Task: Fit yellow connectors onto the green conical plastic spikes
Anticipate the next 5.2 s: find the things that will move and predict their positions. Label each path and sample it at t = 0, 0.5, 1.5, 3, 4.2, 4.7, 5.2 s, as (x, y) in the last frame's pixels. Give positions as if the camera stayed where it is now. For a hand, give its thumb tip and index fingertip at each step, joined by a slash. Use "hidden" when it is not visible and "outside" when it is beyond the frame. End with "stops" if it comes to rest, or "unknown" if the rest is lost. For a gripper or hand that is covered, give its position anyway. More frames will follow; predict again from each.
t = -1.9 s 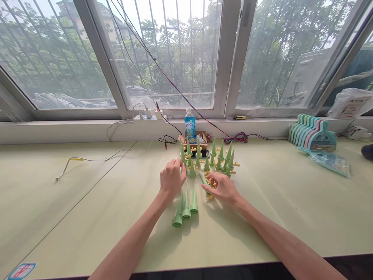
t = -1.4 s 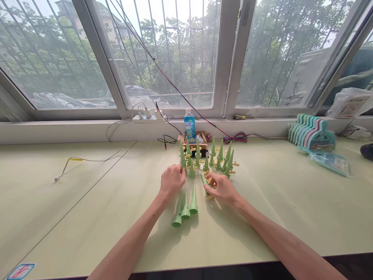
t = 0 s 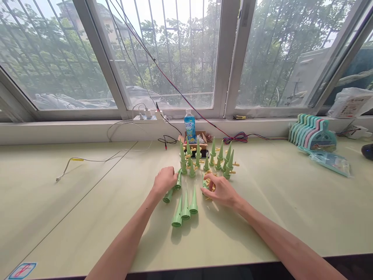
green conical plastic spike: (205, 186) (203, 187) (204, 190) (204, 171) (198, 180) stops
left hand: (176, 174)/(174, 178) (175, 181)/(172, 181) (193, 165)/(190, 168) (205, 177)/(203, 181) (201, 180)/(201, 179) (200, 182)/(204, 181) (205, 183)/(204, 171)
right hand: (204, 189)/(203, 182) (202, 187)/(204, 181) (200, 187)/(201, 183) (213, 174)/(209, 176) (212, 190)/(213, 191) (213, 190)/(213, 191) (210, 184)/(211, 188)

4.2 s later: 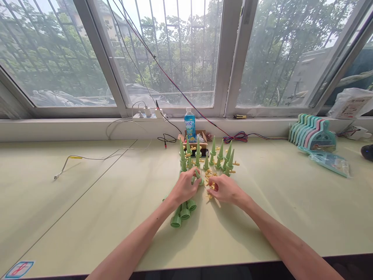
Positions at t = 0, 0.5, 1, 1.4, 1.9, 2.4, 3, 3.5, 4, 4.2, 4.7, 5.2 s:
small yellow connector: hidden (210, 185) (207, 181) (208, 173) (208, 175) (206, 175) (207, 174) (211, 171) (210, 171) (209, 171) (206, 175) (206, 176)
left hand: (200, 179)/(201, 178) (200, 181)/(203, 180) (205, 182)/(203, 170) (202, 178)/(202, 180) (204, 179)/(206, 181) (204, 178)/(205, 180) (203, 177)/(203, 180) (201, 173)/(198, 174) (199, 175)/(196, 181) (200, 177)/(196, 183) (200, 172)/(194, 179) (201, 172)/(195, 179)
right hand: (212, 190)/(213, 190) (212, 189)/(213, 191) (209, 184)/(210, 188) (210, 174)/(211, 178) (211, 173)/(210, 175) (209, 176)/(208, 177) (209, 175)/(209, 177) (213, 171)/(213, 175) (212, 171)/(212, 175) (211, 171)/(212, 175) (208, 176)/(209, 179) (208, 178)/(208, 181)

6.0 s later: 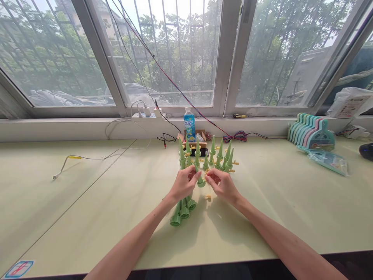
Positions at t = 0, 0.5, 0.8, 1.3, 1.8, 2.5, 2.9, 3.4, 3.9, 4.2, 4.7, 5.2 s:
green conical plastic spike: (200, 180) (201, 180) (202, 180) (202, 176) (206, 174) (206, 181) (205, 177) (207, 171) (204, 176) (205, 176) (206, 170) (205, 171)
left hand: (201, 173)/(195, 179) (202, 175)/(194, 180) (203, 175)/(194, 182) (205, 179)/(206, 175) (201, 169)/(201, 181) (206, 177)/(202, 182) (205, 177)/(203, 178) (205, 176)/(204, 177) (200, 169)/(203, 187) (201, 170)/(201, 189) (207, 180)/(206, 178) (206, 180)/(208, 176)
right hand: (207, 177)/(207, 181) (207, 177)/(208, 181) (207, 176)/(209, 181) (208, 172)/(211, 179) (212, 170)/(213, 175) (212, 171)/(213, 177) (210, 171)/(213, 177) (215, 168)/(215, 175) (212, 172)/(212, 178) stops

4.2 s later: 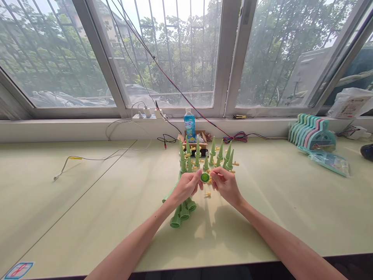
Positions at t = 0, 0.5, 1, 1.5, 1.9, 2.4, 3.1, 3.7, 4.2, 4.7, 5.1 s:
left hand: (201, 171)/(201, 190) (208, 181)/(206, 179) (206, 181)/(208, 177) (204, 174)/(202, 188) (207, 180)/(202, 185) (207, 181)/(207, 178) (203, 173)/(202, 178) (205, 175)/(201, 187) (207, 180)/(207, 180) (205, 181)/(212, 174) (202, 172)/(200, 182)

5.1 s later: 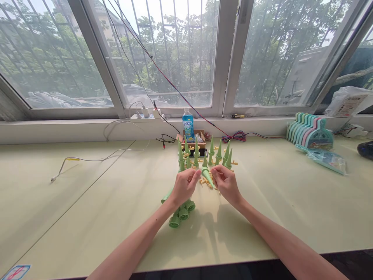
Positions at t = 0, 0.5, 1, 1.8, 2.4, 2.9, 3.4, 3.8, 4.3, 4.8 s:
left hand: (201, 172)/(199, 182) (206, 178)/(202, 182) (207, 181)/(204, 179) (201, 172)/(200, 184) (204, 176)/(203, 182) (206, 181)/(208, 180) (204, 175)/(202, 178) (207, 177)/(203, 185) (207, 182)/(205, 177) (201, 180)/(206, 176)

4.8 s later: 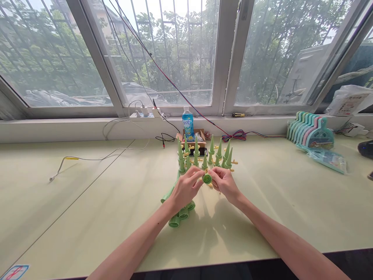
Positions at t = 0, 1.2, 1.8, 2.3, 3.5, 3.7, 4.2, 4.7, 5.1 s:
green conical plastic spike: (207, 178) (204, 175) (208, 177) (205, 173) (205, 168) (204, 168) (204, 169) (200, 177) (198, 177)
left hand: (201, 179)/(206, 176) (205, 177)/(203, 179) (205, 180)/(208, 180) (206, 177)/(205, 179) (205, 175)/(203, 186) (205, 175)/(203, 186) (205, 175)/(202, 184) (202, 179)/(200, 179) (199, 181)/(196, 182)
right hand: (208, 170)/(213, 180) (208, 173)/(211, 181) (207, 173)/(212, 181) (208, 173)/(210, 181) (202, 182)/(210, 188) (201, 182)/(209, 187) (201, 181)/(207, 186) (212, 169)/(211, 177) (210, 172)/(208, 176)

